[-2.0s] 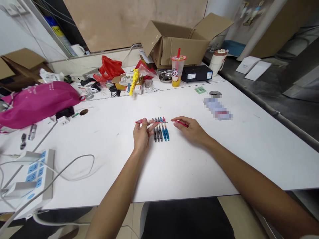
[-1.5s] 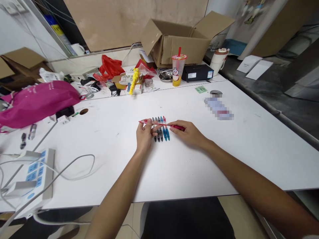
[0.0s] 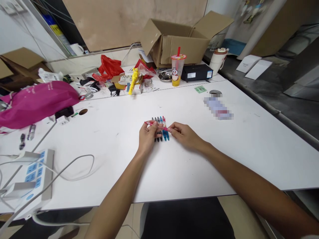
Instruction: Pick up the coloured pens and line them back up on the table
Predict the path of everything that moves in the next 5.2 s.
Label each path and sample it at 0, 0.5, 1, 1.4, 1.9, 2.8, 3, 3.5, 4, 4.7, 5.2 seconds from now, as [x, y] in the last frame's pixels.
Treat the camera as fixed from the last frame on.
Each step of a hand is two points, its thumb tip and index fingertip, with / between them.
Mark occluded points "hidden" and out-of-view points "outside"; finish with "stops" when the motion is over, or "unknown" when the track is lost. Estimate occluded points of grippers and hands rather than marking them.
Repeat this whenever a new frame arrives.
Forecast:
red pen: [159, 126] [157, 126] [158, 130] [158, 128] [172, 126] stops
blue pen with pink top: [166, 128] [166, 128] [166, 128] [166, 128] [166, 128] [168, 124] [169, 119] [165, 125] [162, 128] stops
left hand: [159, 121]/[157, 123] [158, 121]/[156, 122] [155, 121]/[149, 117] [158, 122]/[151, 113] [151, 132]/[154, 131] [151, 130]/[154, 127] [155, 125]/[156, 123] [156, 119]/[155, 122] [159, 123]/[159, 122] [155, 120]/[154, 123] [152, 120]/[152, 123]
right hand: [168, 129]/[172, 136] [167, 130]/[168, 135] [170, 125]/[168, 131] [163, 141]/[173, 145] [172, 131]/[182, 140] [169, 129]/[164, 128] [175, 122]/[169, 118] [172, 124]/[168, 131] [166, 137]/[170, 138] [169, 130]/[171, 132] [168, 129]/[169, 129]

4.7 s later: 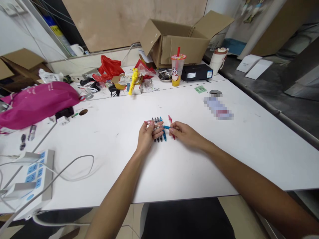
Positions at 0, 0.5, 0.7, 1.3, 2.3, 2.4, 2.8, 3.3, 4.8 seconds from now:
blue pen with pink top: [160, 125] [161, 126] [159, 125] [152, 123] [145, 122] [150, 122] [157, 122] [154, 122] [163, 125]
left hand: [155, 120]/[154, 123] [152, 120]/[152, 124] [149, 120]/[149, 124] [144, 119]/[144, 122] [138, 120]/[140, 119] [141, 120]/[142, 119] [150, 121]/[151, 121] [148, 120]/[148, 121] [157, 121]/[155, 123]
right hand: [169, 130]/[171, 132] [168, 129]/[169, 129] [170, 127]/[171, 126] [176, 123]/[174, 124] [175, 121]/[176, 124] [175, 122]/[176, 125] [174, 123]/[173, 126] [175, 122]/[175, 123] [170, 128]/[170, 129]

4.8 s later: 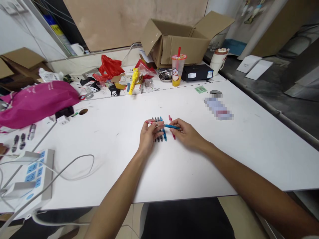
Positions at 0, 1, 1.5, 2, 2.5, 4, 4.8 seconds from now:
blue pen with pink top: [163, 125] [160, 127] [158, 131] [169, 126] stops
blue pen: [163, 130] [163, 130] [163, 130] [163, 130] [163, 128] [159, 125] [159, 124]
left hand: [157, 121]/[155, 123] [154, 121]/[147, 117] [155, 121]/[150, 115] [157, 123]/[156, 121] [157, 125]/[159, 124] [157, 121]/[155, 120] [154, 119]/[153, 121]
right hand: [170, 128]/[170, 129] [172, 124]/[170, 133] [167, 134]/[176, 141] [170, 134]/[179, 142] [166, 139]/[164, 134] [169, 125]/[168, 137] [171, 126]/[170, 126]

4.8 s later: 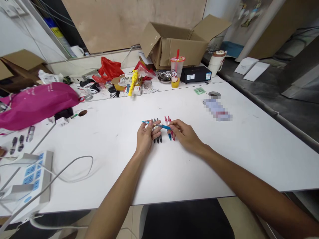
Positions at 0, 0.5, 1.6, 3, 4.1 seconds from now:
blue pen: [159, 125] [160, 126] [149, 123] [155, 123] [160, 125]
left hand: [153, 120]/[152, 122] [153, 121]/[153, 124] [142, 119]/[143, 123] [148, 119]/[148, 121] [152, 121]/[150, 123]
right hand: [170, 127]/[169, 127] [169, 128]/[170, 121] [183, 116]/[182, 116] [174, 120]/[175, 127] [173, 130]/[167, 127]

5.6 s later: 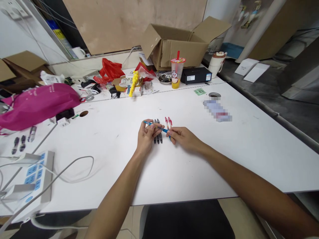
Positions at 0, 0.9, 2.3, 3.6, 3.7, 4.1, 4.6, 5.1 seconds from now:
black pen: [160, 133] [160, 133] [160, 130] stops
left hand: [155, 123]/[153, 123] [155, 123]/[150, 116] [153, 125]/[154, 124] [152, 120]/[155, 124] [152, 120]/[155, 125] [158, 124]/[155, 124] [155, 123]/[154, 125] [151, 122]/[155, 127]
right hand: [167, 132]/[168, 140] [164, 148]/[157, 142] [162, 137]/[158, 135] [167, 132]/[165, 131] [167, 131]/[165, 129] [169, 129]/[168, 123] [170, 128]/[168, 128] [174, 132]/[168, 138]

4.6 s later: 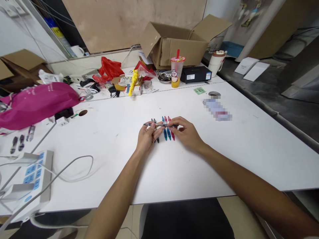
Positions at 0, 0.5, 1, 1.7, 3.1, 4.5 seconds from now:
black pen: [160, 125] [159, 126] [153, 123] [155, 124] [152, 122] [161, 125]
left hand: [155, 122]/[154, 124] [151, 121]/[155, 126] [141, 122]/[142, 123] [148, 119]/[146, 122] [146, 120]/[145, 121] [155, 121]/[152, 122]
right hand: [169, 127]/[167, 127] [174, 131]/[168, 137] [176, 121]/[176, 120] [172, 124]/[172, 128] [174, 121]/[175, 125] [171, 128]/[168, 127]

